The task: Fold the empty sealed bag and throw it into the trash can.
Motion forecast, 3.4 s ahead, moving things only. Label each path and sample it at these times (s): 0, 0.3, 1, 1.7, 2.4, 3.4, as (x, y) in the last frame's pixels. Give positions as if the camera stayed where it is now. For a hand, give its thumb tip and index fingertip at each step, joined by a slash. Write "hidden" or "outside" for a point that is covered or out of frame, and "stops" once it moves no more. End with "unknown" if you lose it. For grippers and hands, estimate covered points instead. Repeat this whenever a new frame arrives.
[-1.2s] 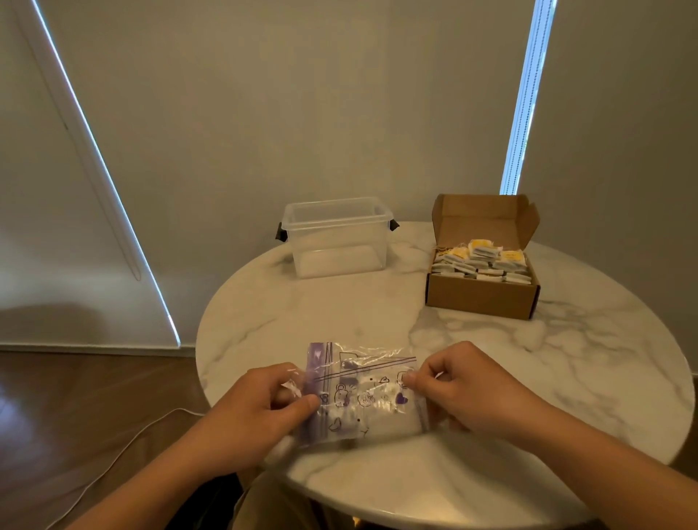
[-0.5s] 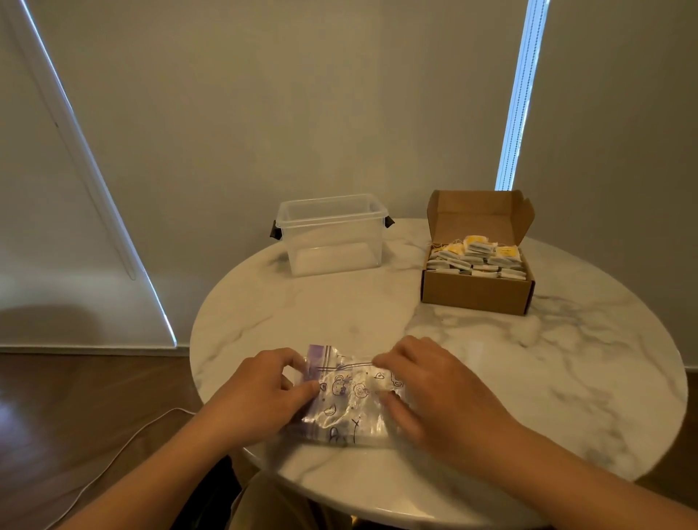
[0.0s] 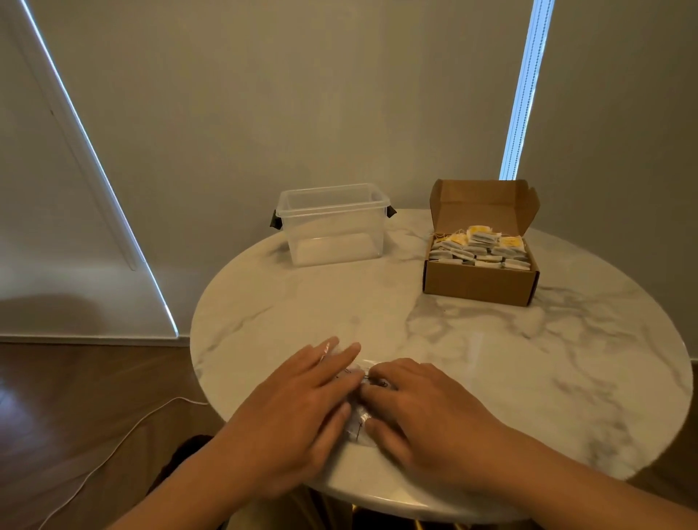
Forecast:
clear zip bag with purple print: (358, 400) (360, 398) (337, 418) (196, 412) (15, 489) (151, 498)
left hand: (357, 404)/(372, 362) (346, 427)/(361, 371) (313, 467)/(324, 428) (165, 451)/(160, 415) outside (123, 520)/(117, 523)
right hand: (361, 416)/(350, 390) (373, 422)/(361, 388) (358, 450)/(362, 444) (252, 402)/(237, 390) (66, 445)/(70, 435) (176, 465)/(173, 462)

